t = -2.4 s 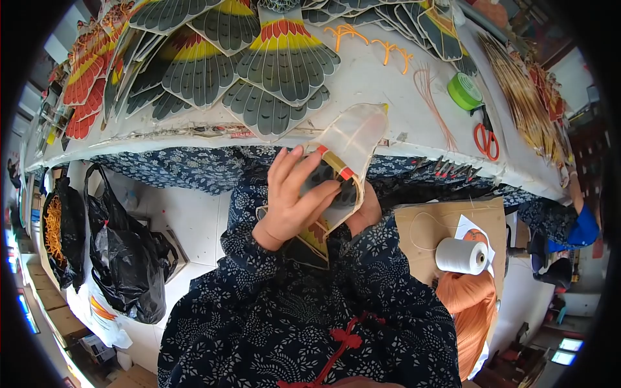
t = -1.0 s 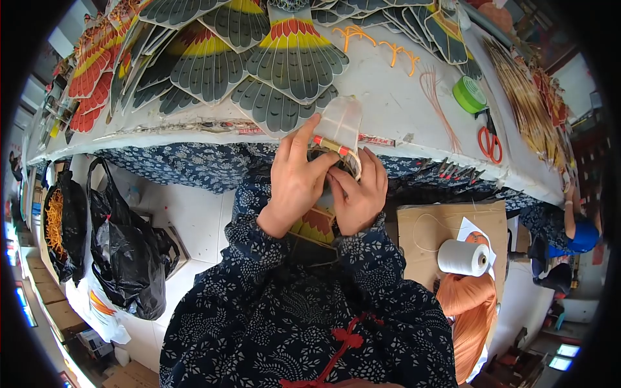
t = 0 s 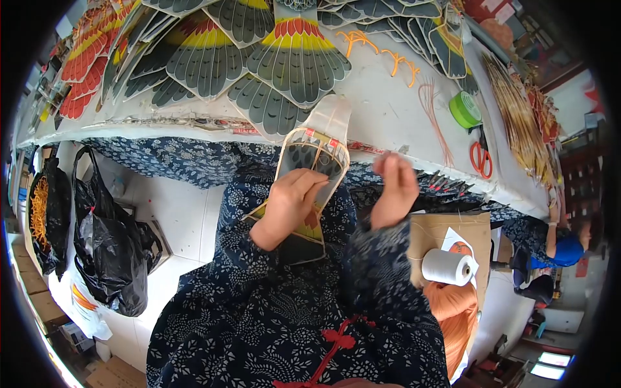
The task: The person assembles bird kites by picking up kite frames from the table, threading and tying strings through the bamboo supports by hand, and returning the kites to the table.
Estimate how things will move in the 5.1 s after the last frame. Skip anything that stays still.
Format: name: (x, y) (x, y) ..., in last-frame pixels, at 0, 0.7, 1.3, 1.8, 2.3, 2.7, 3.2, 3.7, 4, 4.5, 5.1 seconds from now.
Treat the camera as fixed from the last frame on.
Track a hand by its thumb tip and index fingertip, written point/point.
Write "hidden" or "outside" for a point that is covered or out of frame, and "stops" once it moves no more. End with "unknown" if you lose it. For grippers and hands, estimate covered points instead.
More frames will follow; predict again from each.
grey eagle kite body: (309, 182) (309, 179) (308, 180) (309, 179) (313, 179) (321, 187) stops
thin pink string: (335, 175) (336, 171) (340, 168) (337, 167) (330, 167) (322, 165) (317, 171) (319, 170) (319, 172) stops
left hand: (322, 185)/(323, 178) (326, 179)/(323, 172) (331, 176)/(329, 169) (330, 174)/(330, 168) (319, 178)/(315, 180) (315, 176)/(317, 186) (311, 181)/(312, 181) stops
right hand: (385, 158)/(380, 153) (349, 174)/(354, 161) (344, 172)/(348, 163) (343, 170)/(345, 163) (337, 171)/(339, 166) (319, 194)/(321, 191) (317, 186)/(319, 183) (324, 188)/(326, 183) (321, 183)/(323, 177) (323, 182)/(326, 174) (324, 185)/(323, 180)

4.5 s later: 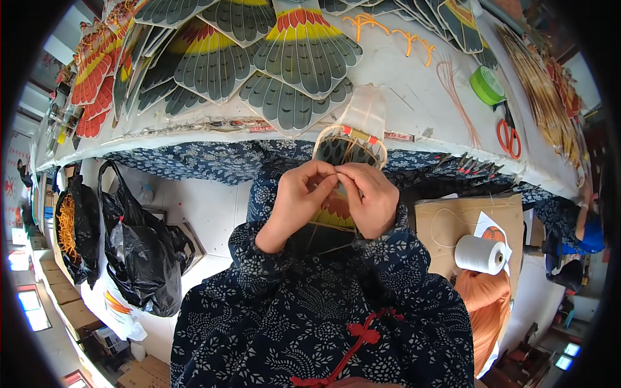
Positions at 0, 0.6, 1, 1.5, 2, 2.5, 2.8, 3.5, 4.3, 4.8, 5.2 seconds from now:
thin pink string: (339, 167) (343, 167) (345, 166) (342, 167) (338, 174) (344, 172) (343, 170) (330, 178) (340, 175) (341, 175) hidden
left hand: (334, 179)/(335, 177) (335, 176)/(333, 171) (337, 180)/(334, 171) (333, 179)/(331, 176) (328, 180)/(325, 181) (339, 180)/(338, 168) (332, 180)/(333, 170) (315, 184)/(315, 183) (326, 207)/(330, 200) (326, 205)/(329, 197) (306, 192)/(301, 180)
right hand: (344, 175)/(345, 166) (346, 177)/(344, 172) (347, 174)/(344, 169) (345, 176)/(343, 171) (348, 173)/(348, 153) (348, 174)/(348, 152) (347, 173)/(347, 156) (348, 173)/(348, 162) (583, 304)/(523, 361) (580, 310)/(515, 356) (583, 310)/(532, 350)

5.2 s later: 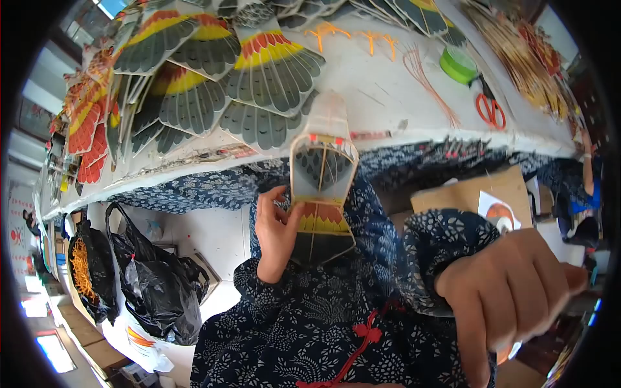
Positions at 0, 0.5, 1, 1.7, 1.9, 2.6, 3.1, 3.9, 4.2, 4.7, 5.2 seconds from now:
grey eagle kite body: (320, 187) (287, 139) (283, 134) outside outside stops
thin pink string: hidden hidden hidden hidden hidden hidden hidden hidden (425, 81) (421, 89) (332, 190)
left hand: (294, 205)/(286, 194) (270, 158)/(271, 157) (289, 133)/(295, 131) (367, 117)/(356, 122) (368, 116)/(357, 120) (357, 163)/(353, 163) (316, 217)/(314, 216) (319, 217)/(315, 217) (317, 217)/(314, 218) (315, 215)/(314, 214) (327, 199)/(332, 196)
right hand: (584, 271)/(531, 326) (402, 211)/(372, 214) (392, 230)/(361, 231) outside outside (270, 285)/(137, 140) (342, 148)/(336, 123) (429, 107)/(436, 98) (438, 105)/(444, 105) (417, 114)/(424, 115) (331, 220)/(337, 221)

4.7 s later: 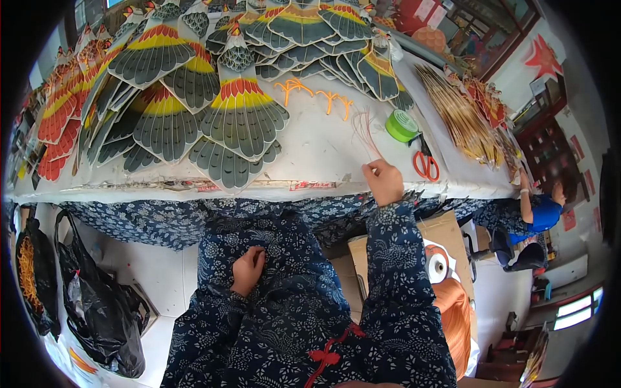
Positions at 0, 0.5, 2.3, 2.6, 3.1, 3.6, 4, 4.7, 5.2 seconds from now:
grey eagle kite body: (242, 100) (242, 100) (242, 100) (242, 100) (242, 100) (242, 100) (242, 100) (265, 96) (214, 266)
thin pink string: (367, 147) (284, 229) (291, 241) (290, 240) (289, 239) (290, 246) (288, 211) hidden hidden
left hand: (263, 253)/(262, 253) (280, 236)/(284, 234) unknown
right hand: (361, 168)/(366, 169) (283, 255)/(287, 256) (294, 245)/(293, 238) (293, 246)/(292, 237) (290, 248)/(289, 240) (298, 238)/(294, 237) (295, 140)/(295, 145) (308, 154)/(311, 163) (270, 272)/(277, 275)

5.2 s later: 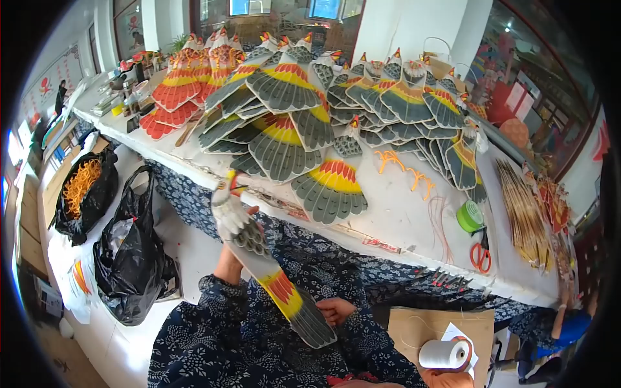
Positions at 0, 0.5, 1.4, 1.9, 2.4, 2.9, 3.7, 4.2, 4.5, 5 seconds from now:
grey eagle kite body: (272, 276) (324, 264) (349, 271) (348, 271) (344, 275) (332, 270) (307, 271) (301, 288) (282, 273) (279, 271)
left hand: (234, 215)/(251, 206) (309, 236)/(310, 214) (341, 253)/(349, 230) (340, 252)/(348, 232) (335, 257)/(341, 228) (327, 250)/(330, 226) (310, 247)/(323, 236) (268, 253)/(285, 246) (283, 242)/(301, 247) (294, 245)/(299, 247)
right hand: (317, 302)/(322, 307) (383, 273)/(385, 263) (371, 263)/(372, 257) (369, 260)/(371, 255) (364, 261)/(366, 255) (367, 268)/(370, 258) (345, 261)/(334, 255) (342, 262)/(331, 254) (307, 274)/(305, 270) (301, 273)/(302, 266)

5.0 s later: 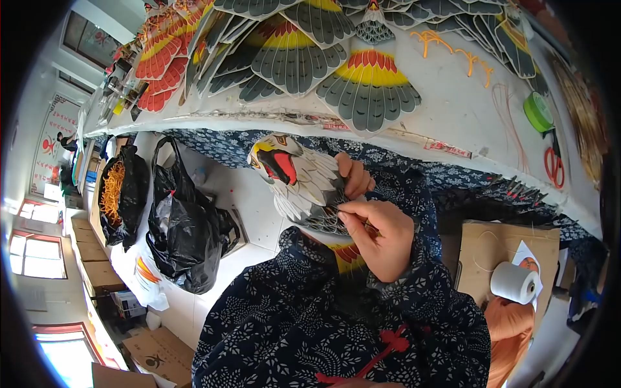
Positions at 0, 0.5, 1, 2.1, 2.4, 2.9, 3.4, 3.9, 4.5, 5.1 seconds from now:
grey eagle kite body: (322, 209) (322, 208) (322, 207) (406, 193) (409, 200) (401, 195) stops
thin pink string: hidden hidden hidden (401, 198) (406, 201) (404, 184) (410, 181) (415, 177) (423, 185) (426, 183)
left hand: (331, 172)/(338, 174) (330, 172)/(339, 173) (331, 172)/(339, 174) (399, 164)/(400, 144) (404, 171)/(406, 157) (391, 160)/(386, 158) (396, 163)/(389, 163) (400, 166)/(393, 165) (392, 159)/(384, 160) (390, 161)/(384, 157)
right hand: (346, 215)/(345, 205) (345, 214)/(345, 205) (344, 214)/(342, 205) (426, 140)/(413, 132) (422, 156)/(408, 143) (434, 170)/(429, 155) (413, 187)/(425, 175) (414, 183)/(423, 176) (433, 198)/(435, 194) (432, 203)/(430, 195)

